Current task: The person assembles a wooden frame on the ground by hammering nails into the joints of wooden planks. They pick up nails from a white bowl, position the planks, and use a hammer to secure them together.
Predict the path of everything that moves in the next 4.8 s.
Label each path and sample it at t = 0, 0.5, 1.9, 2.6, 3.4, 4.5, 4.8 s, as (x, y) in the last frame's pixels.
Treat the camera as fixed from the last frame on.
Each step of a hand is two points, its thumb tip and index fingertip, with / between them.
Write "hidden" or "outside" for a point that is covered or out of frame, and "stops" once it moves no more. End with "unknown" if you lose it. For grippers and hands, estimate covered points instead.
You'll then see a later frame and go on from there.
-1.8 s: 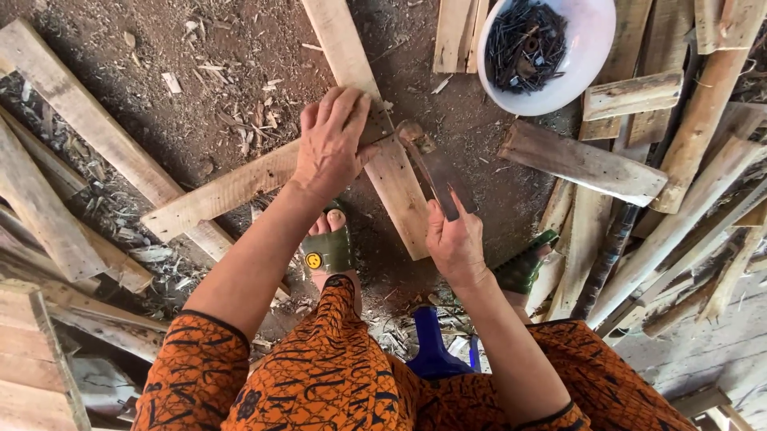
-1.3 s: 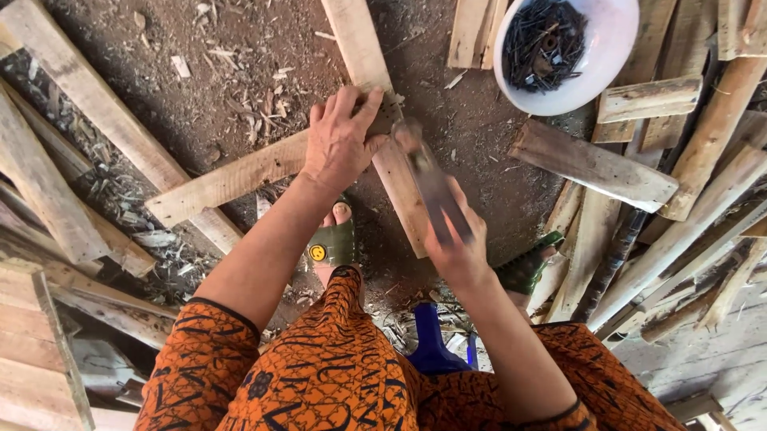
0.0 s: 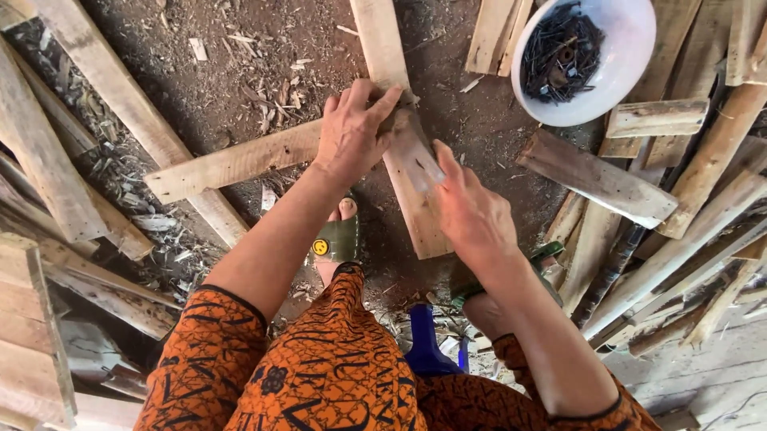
claw hammer: (419, 162) (432, 163) (419, 162) (454, 207) (407, 164) (487, 196) (625, 295)
left hand: (388, 135)/(400, 84) (392, 136)/(396, 85) (392, 142)/(395, 92) (391, 139)/(390, 92) (388, 143)/(390, 94) (391, 146)/(389, 90) (387, 131)/(360, 86)
right hand: (439, 201)/(445, 143) (446, 183)/(439, 160) (442, 182)/(439, 143) (482, 228)/(478, 179) (443, 175)/(436, 143) (518, 220)/(512, 186) (612, 287)/(608, 256)

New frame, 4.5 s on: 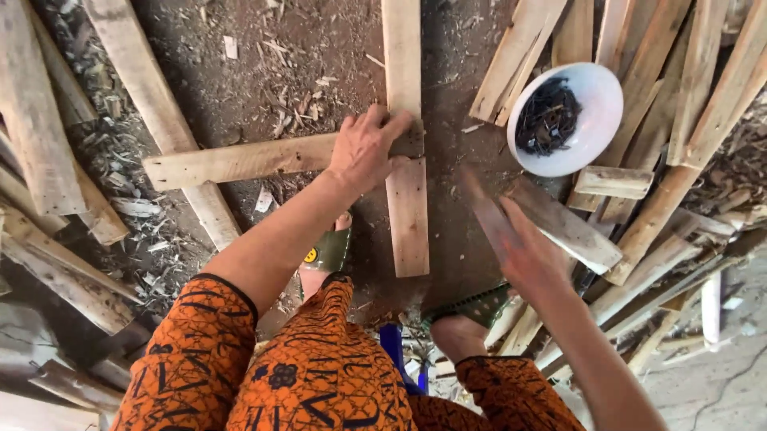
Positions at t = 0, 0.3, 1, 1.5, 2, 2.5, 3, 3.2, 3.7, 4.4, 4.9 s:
claw hammer: (494, 221) (591, 323) (575, 269) (543, 296) (562, 287) (562, 287) (562, 287) (562, 287) (562, 287) (549, 241) (489, 216)
T-shaped frame of nailed planks: (401, 141) (402, 147) (402, 183) (399, 159) (391, 158) stops
short wooden plank: (409, 217) (409, 217) (409, 245) (401, 234) (392, 234) stops
small dark nail: hidden hidden hidden hidden hidden hidden (580, 138) (447, 187) (384, 160) (395, 148) (392, 151)
left hand: (402, 166)/(410, 117) (410, 152)/(389, 108) (420, 182)/(410, 170) (412, 166)/(390, 120) (383, 176)/(397, 134) (378, 215)/(384, 197) (391, 210)/(399, 191) (418, 205)/(418, 186) (386, 160)/(391, 166) (391, 147)/(387, 145) (387, 148)/(384, 149)
right hand: (505, 249)/(503, 218) (573, 319)/(573, 291) (548, 287)/(556, 259) (508, 277)/(512, 259) (592, 196)/(588, 182) (543, 130)/(548, 128) (574, 146)/(575, 140) (455, 187)/(446, 177) (499, 242)/(504, 223) (510, 256)/(508, 246) (448, 238)/(449, 219)

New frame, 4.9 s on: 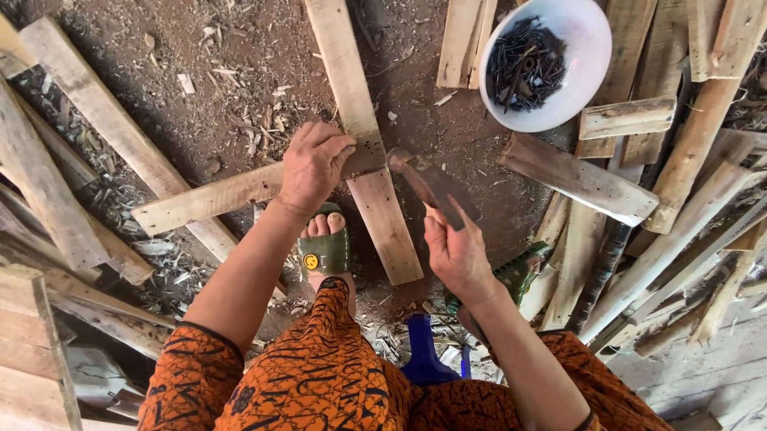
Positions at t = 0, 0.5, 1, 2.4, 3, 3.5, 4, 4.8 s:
claw hammer: (437, 198) (396, 184) (337, 201) (402, 177) (361, 187) (373, 186) (424, 223) (398, 175)
left hand: (354, 144)/(350, 146) (355, 146)/(350, 147) (350, 139)/(350, 147) (357, 149)/(352, 147) (348, 171)/(332, 130) (349, 171)/(342, 139) (351, 183)/(338, 136) (349, 181)/(332, 139)
right hand: (428, 224)/(428, 204) (412, 211)/(416, 195) (381, 209)/(377, 171) (420, 189)/(426, 185) (394, 204)/(393, 189) (405, 211)/(402, 182) (435, 238)/(430, 219) (430, 208)/(426, 181)

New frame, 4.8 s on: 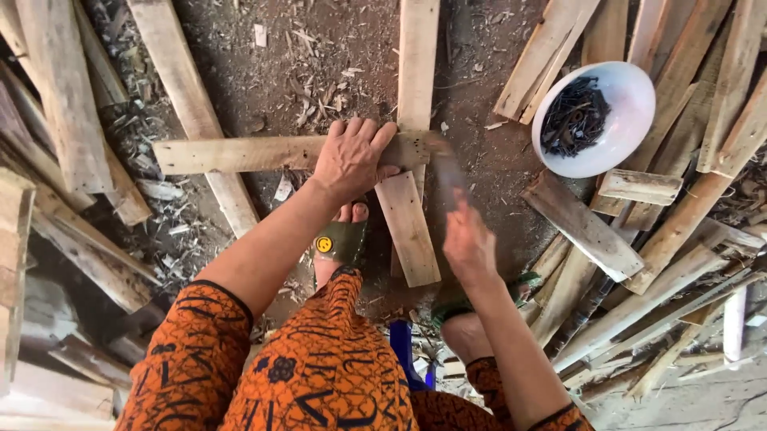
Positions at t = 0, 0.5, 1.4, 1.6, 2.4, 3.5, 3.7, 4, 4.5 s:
claw hammer: (451, 180) (456, 204) (426, 186) (452, 188) (415, 194) (432, 162) (489, 234) (436, 169) (483, 202)
left hand: (392, 173)/(389, 129) (409, 149)/(410, 128) (397, 167)/(390, 117) (396, 168)/(390, 120) (389, 166)/(385, 121) (393, 167)/(387, 123) (392, 166)/(386, 119) (391, 167)/(386, 123) (386, 209)/(377, 206)
right hand: (454, 218)/(457, 192) (447, 232)/(455, 205) (439, 213)/(442, 184) (452, 225)/(449, 200) (456, 207)/(441, 188) (433, 204)/(437, 173) (460, 251)/(469, 248) (433, 213)/(441, 187) (471, 221)/(489, 197)

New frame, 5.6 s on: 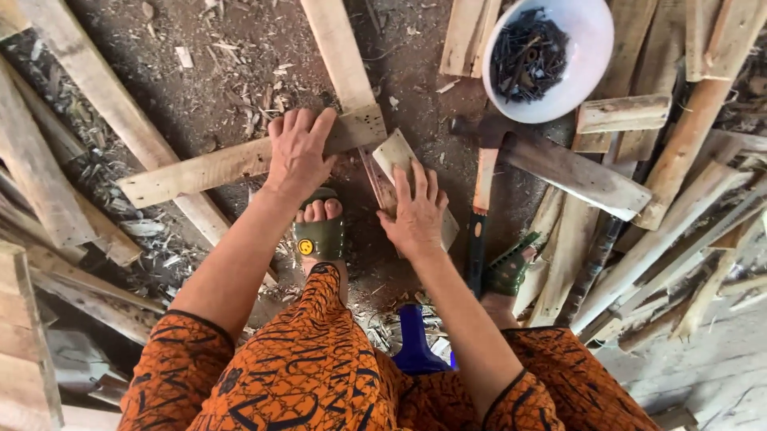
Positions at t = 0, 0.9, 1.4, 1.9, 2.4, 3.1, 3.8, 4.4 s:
short wooden plank: (415, 192) (498, 199) (600, 184) (584, 161) stops
left hand: (333, 160)/(330, 113) (363, 156)/(351, 106) (365, 155)/(340, 101) (358, 157)/(337, 117) (352, 152)/(337, 122) (347, 158)/(333, 117) (352, 157)/(340, 117) (356, 162)/(350, 123)
right hand: (382, 216)/(398, 167) (486, 207)/(540, 188) (611, 202)/(672, 175) (379, 152)/(385, 119) (362, 173)/(391, 128) (357, 168)/(391, 128) (359, 173)/(389, 131) (374, 160)/(399, 110)

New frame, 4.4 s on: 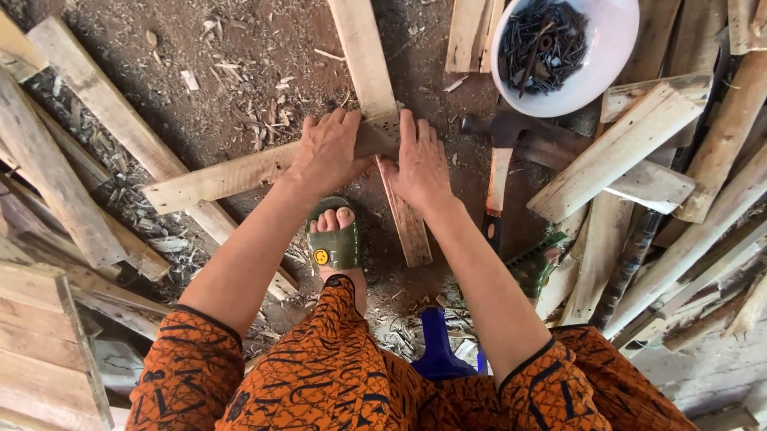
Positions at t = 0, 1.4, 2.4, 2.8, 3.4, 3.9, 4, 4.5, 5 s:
claw hammer: (496, 198) (496, 198) (496, 198) (499, 178) (431, 231) (435, 233) (384, 167) (387, 166) (406, 165)
left hand: (366, 167)/(357, 128) (381, 163)/(358, 120) (365, 162)/(361, 121) (376, 167)/(350, 105) (367, 165)/(343, 116) (361, 165)/(346, 116) stops
right hand: (385, 164)/(407, 110) (350, 89)/(367, 7) (379, 173)/(415, 132) (480, 186)/(514, 163) (433, 236)/(440, 212) (431, 225)/(417, 205) (405, 197)/(403, 163) (409, 202)/(409, 173) (414, 200)/(408, 174)

